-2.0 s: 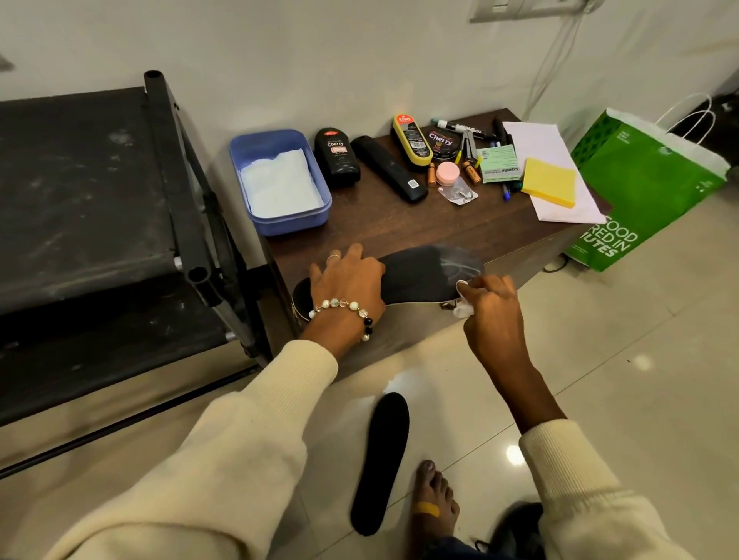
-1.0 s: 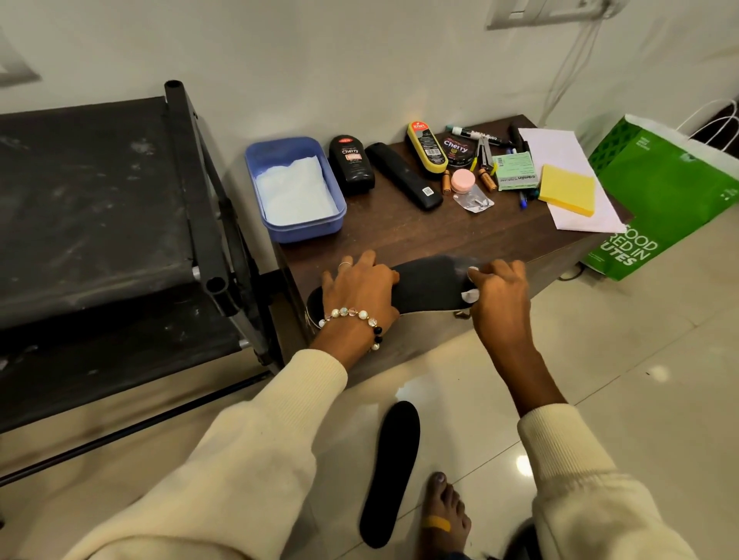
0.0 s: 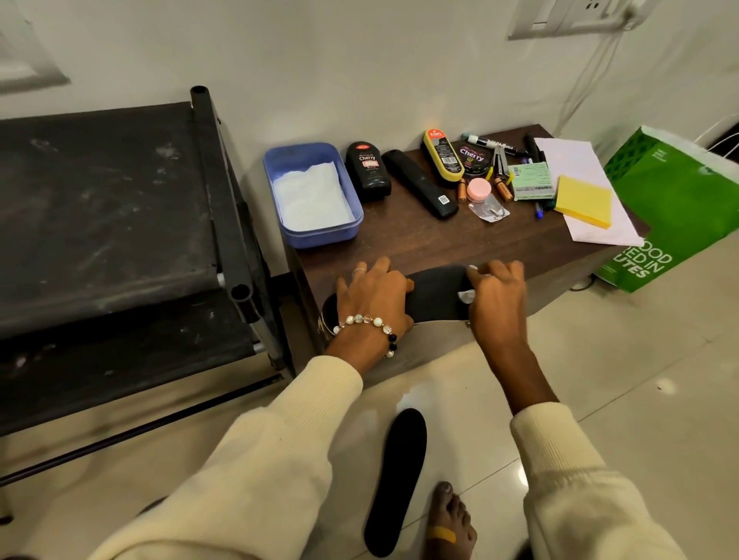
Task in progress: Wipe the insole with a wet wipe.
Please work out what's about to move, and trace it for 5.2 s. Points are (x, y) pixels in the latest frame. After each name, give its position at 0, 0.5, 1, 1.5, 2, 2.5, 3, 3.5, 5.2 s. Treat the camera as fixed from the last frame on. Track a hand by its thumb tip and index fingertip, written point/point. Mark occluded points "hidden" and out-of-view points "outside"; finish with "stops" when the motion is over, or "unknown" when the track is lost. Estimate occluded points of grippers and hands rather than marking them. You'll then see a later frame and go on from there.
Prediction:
white wet wipe: (466, 294) (478, 290) (441, 293) (499, 290) (495, 275) (498, 290) (480, 302) (494, 304) (437, 289)
left hand: (413, 318)/(412, 282) (412, 318)/(413, 281) (411, 318)/(411, 281) (418, 319)/(409, 286) (427, 310)/(414, 283) (428, 314)/(422, 280) (427, 314)/(422, 280) (425, 314)/(419, 282) (408, 321)/(405, 272)
right hand: (472, 299)/(474, 267) (478, 298)/(485, 263) (448, 293)/(440, 254) (506, 299)/(503, 267) (496, 281)/(500, 257) (507, 294)/(497, 276) (494, 299)/(481, 284) (497, 303)/(496, 281) (451, 281)/(438, 265)

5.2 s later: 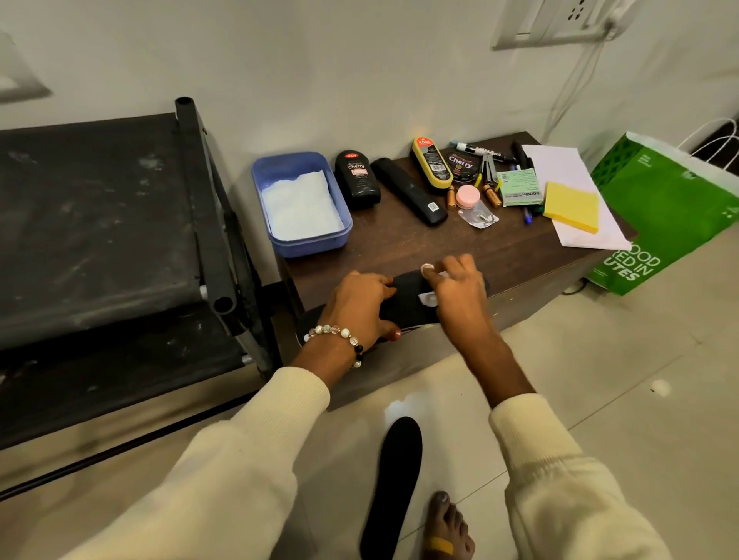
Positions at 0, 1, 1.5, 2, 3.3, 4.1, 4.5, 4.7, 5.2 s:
plain black insole: (398, 301) (398, 303) (396, 305) (390, 307) (379, 467) (351, 464) (340, 463) stops
white wet wipe: (428, 297) (440, 291) (444, 299) (408, 309) (401, 507) (370, 525) (335, 506) (259, 532) outside
left hand: (399, 329)/(395, 280) (399, 326)/(390, 279) (363, 343)/(356, 294) (357, 338)/(353, 289) outside/(333, 507) unknown
right hand: (442, 288)/(428, 272) (452, 290)/(456, 270) (452, 304)/(448, 264) (414, 308)/(408, 282) (412, 479)/(404, 486) (368, 516)/(375, 520) (330, 480)/(339, 487) (240, 473)/(251, 494) outside

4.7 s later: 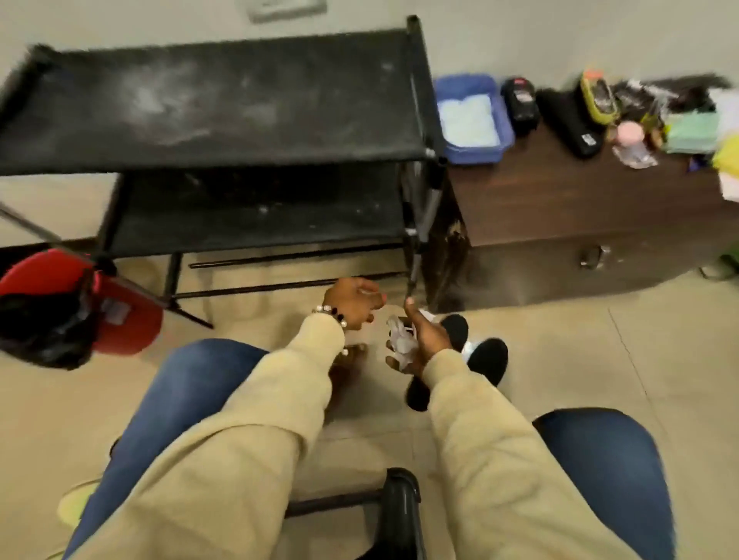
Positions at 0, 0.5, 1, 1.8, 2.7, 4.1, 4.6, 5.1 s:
white wet wipe: (401, 338) (218, 308) (242, 371) (174, 332) (410, 212) (516, 228) (511, 235) (506, 242)
black insole with white scribbles: hidden (228, 393) (228, 393) (160, 362) (351, 176) (546, 195) stops
left hand: (386, 298)/(382, 291) (124, 343)/(135, 339) (219, 408)/(210, 407) (146, 387)/(145, 370) (305, 212)/(288, 167) (496, 235)/(486, 196) (486, 233)/(483, 196) (483, 234)/(482, 198)
right hand: (399, 296)/(394, 319) (200, 320)/(203, 314) (230, 378)/(239, 378) (163, 332)/(159, 338) (389, 189)/(378, 176) (521, 238)/(516, 216) unknown

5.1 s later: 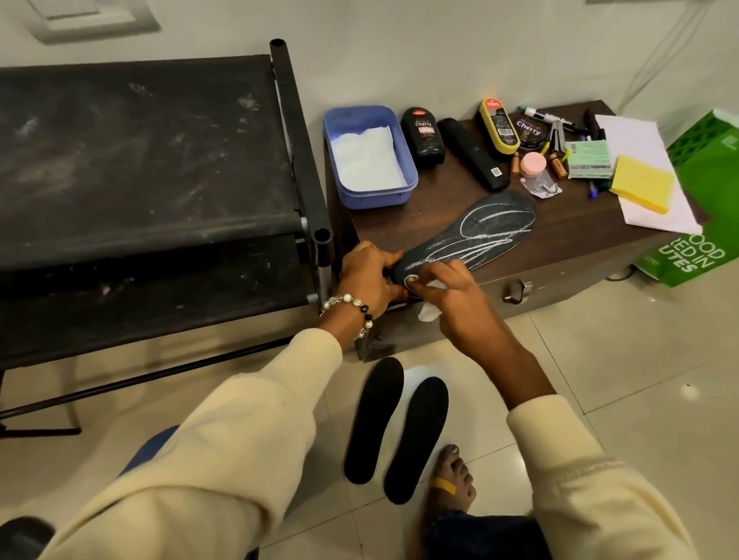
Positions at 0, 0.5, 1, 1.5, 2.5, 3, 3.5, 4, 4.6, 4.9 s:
white wet wipe: (428, 305) (427, 292) (412, 291) (417, 289) (453, 271) (436, 283) (417, 293) (441, 299) (424, 283) (432, 276)
left hand: (402, 294)/(397, 249) (406, 294)/(397, 249) (405, 290)/(399, 252) (405, 291)/(393, 245) (406, 288)/(399, 248) (405, 285)/(402, 245) (403, 284)/(402, 246) (404, 284)/(400, 244) (408, 275)/(402, 245) (407, 277)/(402, 245)
right hand: (427, 293)/(416, 277) (426, 280)/(414, 275) (406, 273)/(400, 270) (415, 274)/(403, 262) (459, 279)/(447, 257) (451, 289)/(437, 277) (418, 279)/(408, 282) (446, 289)/(429, 284) (440, 283)/(428, 260) (451, 284)/(440, 260)

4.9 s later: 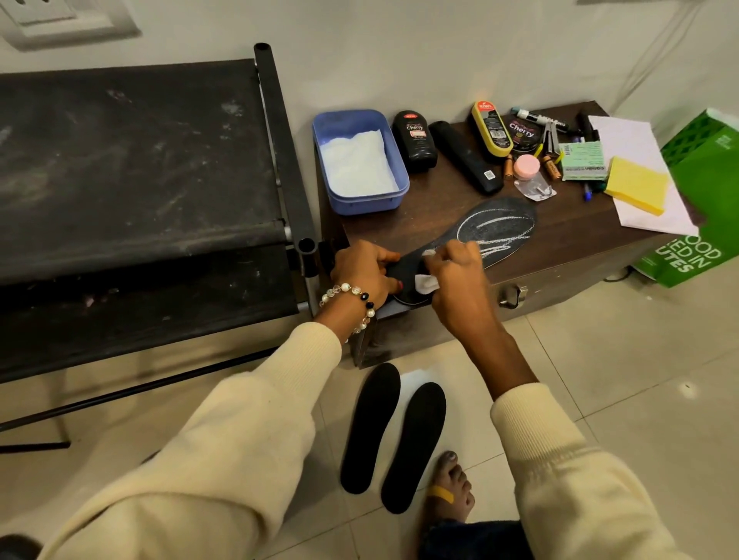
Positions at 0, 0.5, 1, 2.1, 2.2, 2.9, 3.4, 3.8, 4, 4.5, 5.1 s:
white wet wipe: (426, 282) (416, 283) (426, 274) (460, 292) (446, 303) (448, 303) (454, 294) (450, 286) (432, 292) (444, 276) (423, 281)
left hand: (399, 284)/(395, 252) (400, 282)/(395, 252) (400, 286)/(388, 250) (422, 283)/(402, 250) (433, 293)/(403, 250) stops
right hand: (445, 290)/(433, 266) (423, 282)/(415, 269) (442, 277)/(428, 243) (475, 296)/(453, 267) (454, 299)/(431, 281) (458, 304)/(431, 289) (460, 292)/(438, 278) (460, 279)/(437, 251) (439, 285)/(415, 261) (449, 268)/(439, 241) (422, 287)/(410, 255)

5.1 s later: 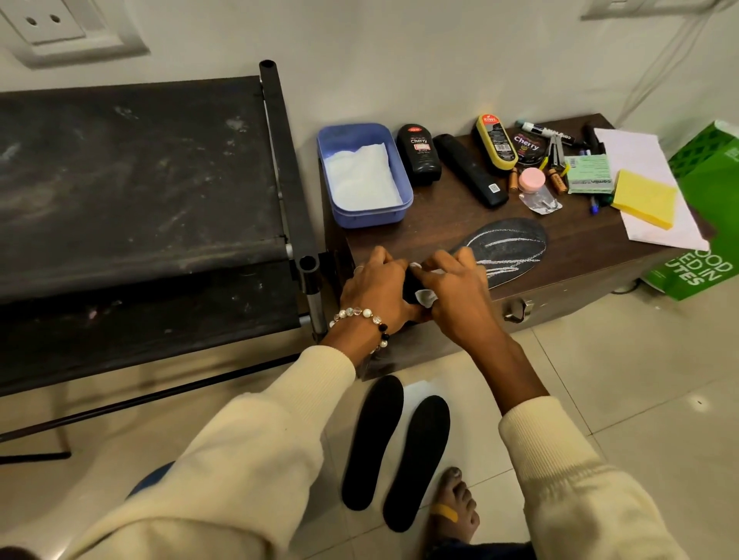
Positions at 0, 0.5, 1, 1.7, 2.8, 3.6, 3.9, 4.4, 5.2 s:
white wet wipe: (426, 296) (444, 296) (448, 310) (464, 316) (449, 312) (455, 291) (444, 290) (443, 285) (456, 307)
left hand: (435, 312)/(409, 269) (428, 313)/(399, 242) (431, 312)/(410, 258) (432, 310)/(415, 265) stops
right hand: (426, 301)/(414, 269) (449, 292)/(430, 267) (456, 305)/(436, 283) (472, 315)/(448, 293) (450, 301)/(434, 287) (461, 282)/(447, 253) (446, 282)/(432, 251) (447, 279)/(443, 247) (466, 301)/(451, 265)

